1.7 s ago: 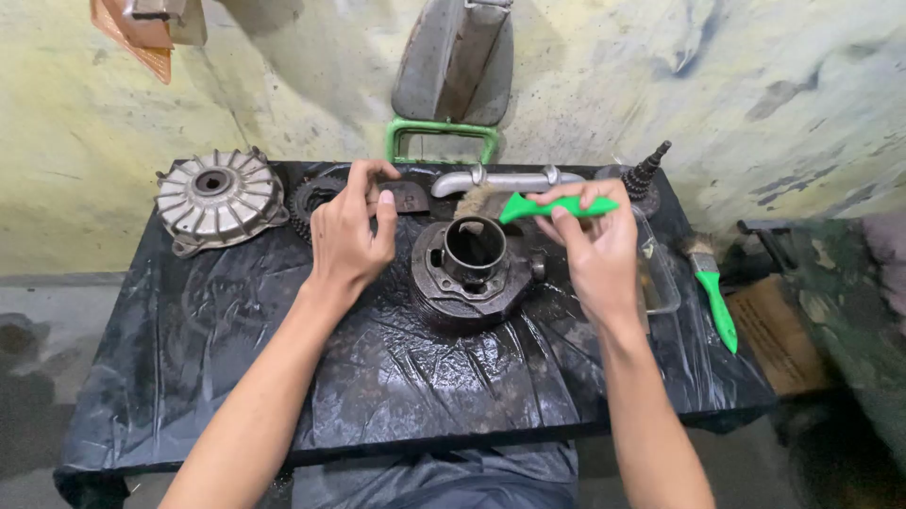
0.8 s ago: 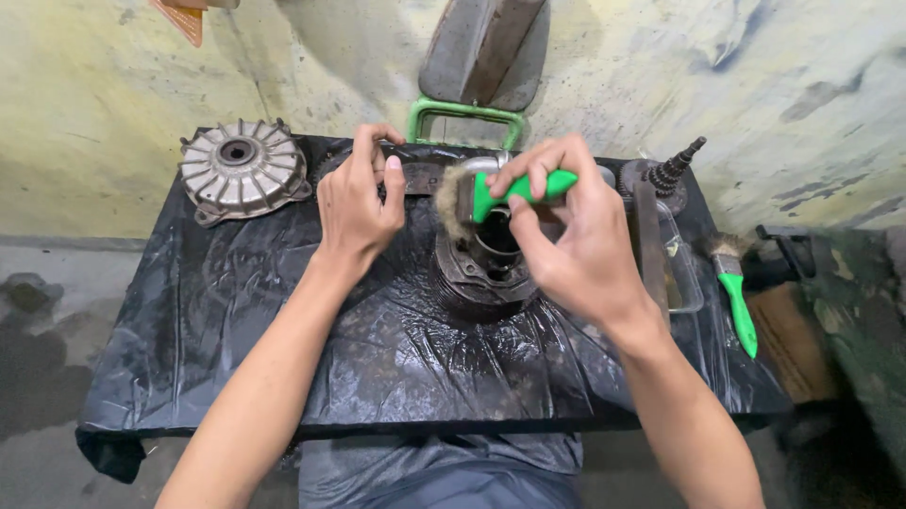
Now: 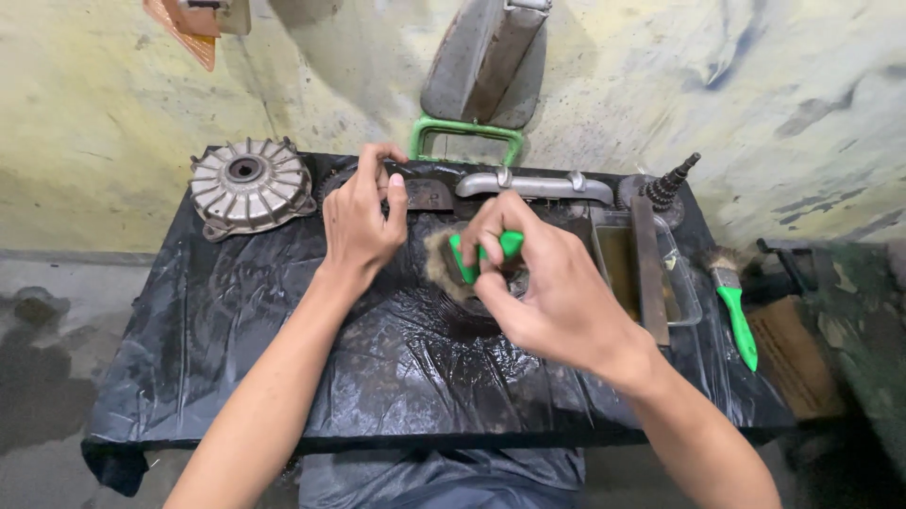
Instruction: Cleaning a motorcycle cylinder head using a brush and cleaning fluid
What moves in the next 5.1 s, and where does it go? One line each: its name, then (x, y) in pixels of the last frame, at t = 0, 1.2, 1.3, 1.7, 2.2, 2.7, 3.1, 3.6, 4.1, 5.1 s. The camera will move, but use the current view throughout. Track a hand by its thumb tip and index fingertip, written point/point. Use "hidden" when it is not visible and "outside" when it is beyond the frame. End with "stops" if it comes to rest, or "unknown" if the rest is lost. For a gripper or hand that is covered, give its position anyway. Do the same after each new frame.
green-handled paintbrush: (481, 253) (544, 281) (520, 267) (548, 289) (571, 285) (552, 291) (524, 278) (513, 278) (522, 290) (536, 339)
right hand: (491, 272)/(504, 264) (584, 294)/(589, 300) (561, 283)/(584, 296) (588, 301)/(603, 303) (600, 284)/(630, 302) (600, 288)/(610, 315) (555, 281)/(589, 299) (536, 283)/(573, 300) (562, 297)/(586, 317) (616, 383)/(596, 400)

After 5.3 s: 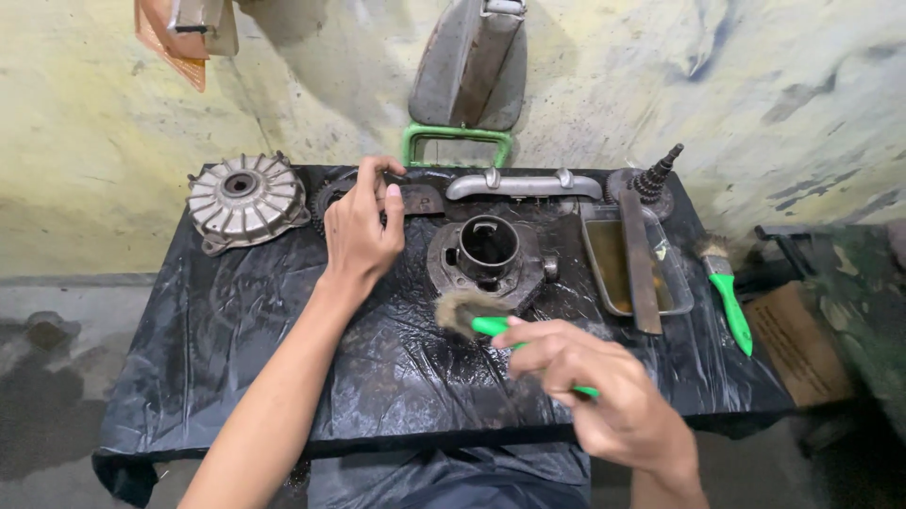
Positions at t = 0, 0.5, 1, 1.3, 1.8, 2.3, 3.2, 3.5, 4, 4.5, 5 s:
green-handled paintbrush: (514, 339) (501, 341) (543, 354) (511, 350) (531, 356) (555, 336) (626, 292) (617, 290) (612, 287) (604, 277) (604, 311)
right hand: (593, 376)/(570, 406) (567, 389)/(556, 413) (557, 374)/(588, 387) (518, 371)/(539, 383) (532, 373)/(551, 382) (579, 344)/(605, 347) (653, 299)/(687, 308) (650, 295)/(673, 311) (653, 289)/(674, 300) (631, 286)/(647, 301) (632, 323)/(657, 333)

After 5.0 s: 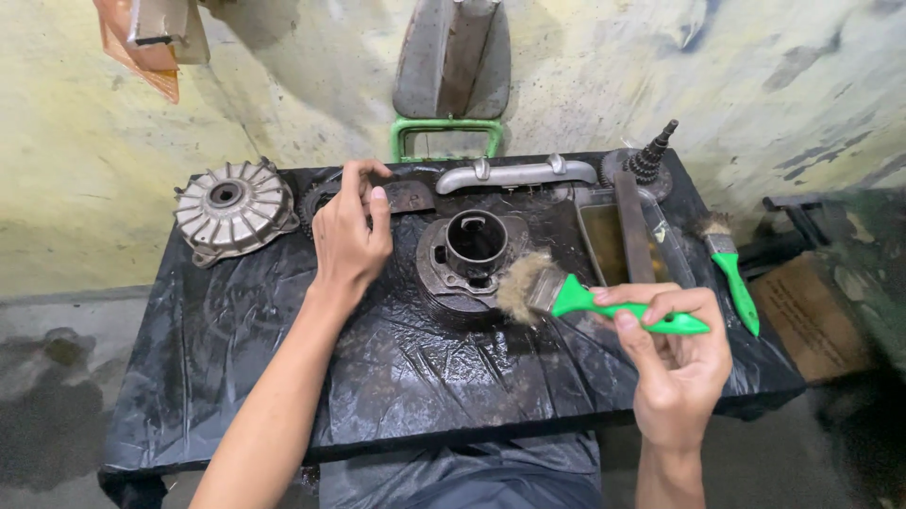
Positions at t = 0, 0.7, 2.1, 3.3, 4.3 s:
green-handled paintbrush: (595, 303) (575, 218) (553, 198) (545, 208) (542, 179)
right hand: (624, 314)/(650, 323) (598, 212)/(619, 220) (563, 192)/(585, 191) (528, 184)/(528, 159) (529, 165)/(529, 152)

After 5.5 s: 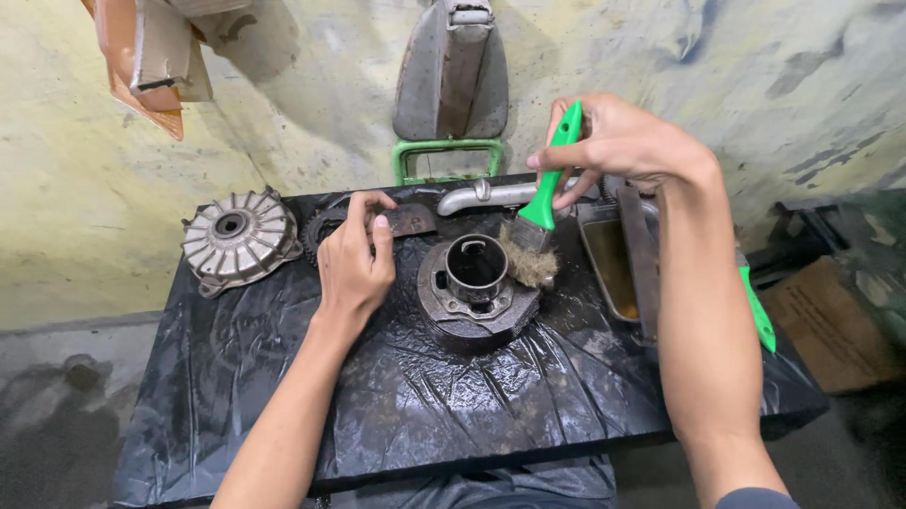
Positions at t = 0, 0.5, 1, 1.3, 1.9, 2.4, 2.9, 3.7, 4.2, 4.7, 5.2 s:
green-handled paintbrush: (545, 195) (555, 189) (554, 206) (548, 169) (511, 175) (448, 197) (426, 222) (415, 271) (436, 297) (484, 306) (469, 302)
left hand: (381, 220)/(388, 208) (380, 219)/(389, 212) (382, 220)/(389, 212) (380, 219)/(390, 213) (383, 221)/(392, 214) (345, 212)/(356, 200) (344, 210)/(353, 199) (340, 211)/(352, 198) (344, 210)/(355, 198) stops
right hand: (526, 168)/(557, 154) (543, 156)/(563, 150) (538, 179)/(544, 164) (538, 140)/(553, 109) (525, 159)/(520, 146) (455, 199)/(455, 183) (422, 217)/(448, 216) (419, 268)/(445, 274) (430, 290)/(460, 299) (460, 300)/(492, 304) (473, 287)/(499, 295)

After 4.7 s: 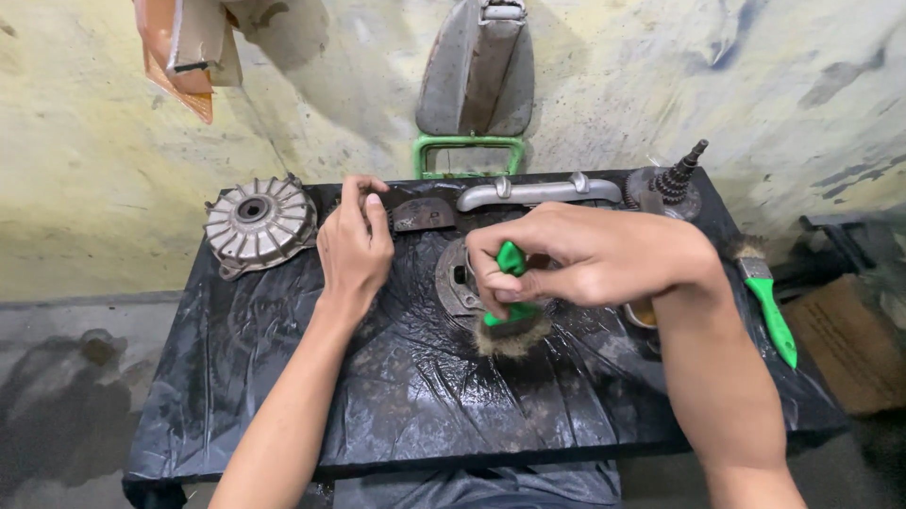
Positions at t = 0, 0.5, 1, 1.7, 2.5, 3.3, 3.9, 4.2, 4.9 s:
green-handled paintbrush: (511, 300) (497, 295) (473, 300) (461, 282) (516, 290) (454, 276) (501, 301) (538, 288) (438, 251)
right hand: (487, 293)/(519, 298) (501, 280)/(528, 290) (540, 281)/(521, 297) (524, 271)/(513, 283) (546, 274)/(541, 290) (493, 271)/(479, 286) (540, 292)/(526, 307) (577, 278)/(570, 291) (438, 258)/(433, 251)

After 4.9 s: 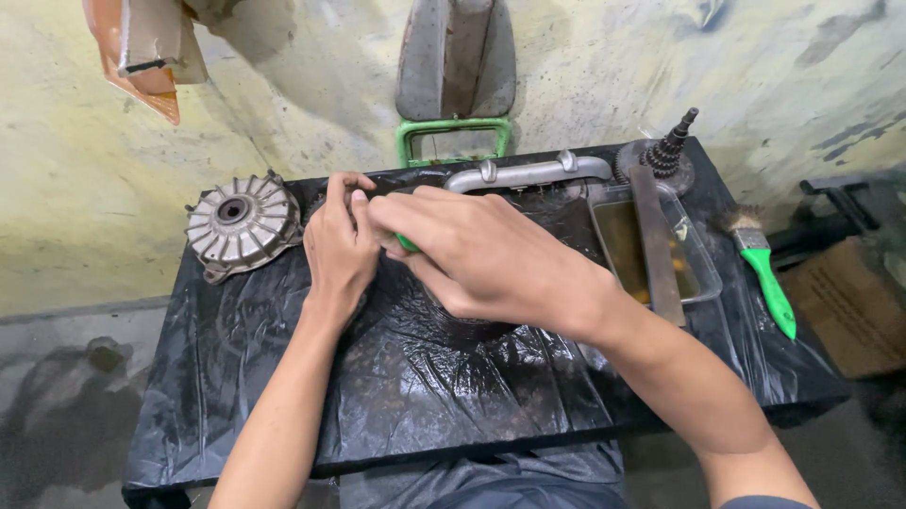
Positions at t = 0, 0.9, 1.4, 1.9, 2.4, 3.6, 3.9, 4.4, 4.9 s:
green-handled paintbrush: (408, 245) (418, 270) (432, 277) (430, 247) (492, 293) (552, 199) (545, 199) (550, 210) (547, 183)
right hand: (409, 253)/(401, 245) (414, 287)/(412, 282) (452, 290)/(428, 294) (421, 250)/(425, 258) (494, 292)/(487, 303) (554, 191)/(538, 186) (541, 186)/(530, 182) (528, 196)/(545, 189) (525, 161)/(541, 151)

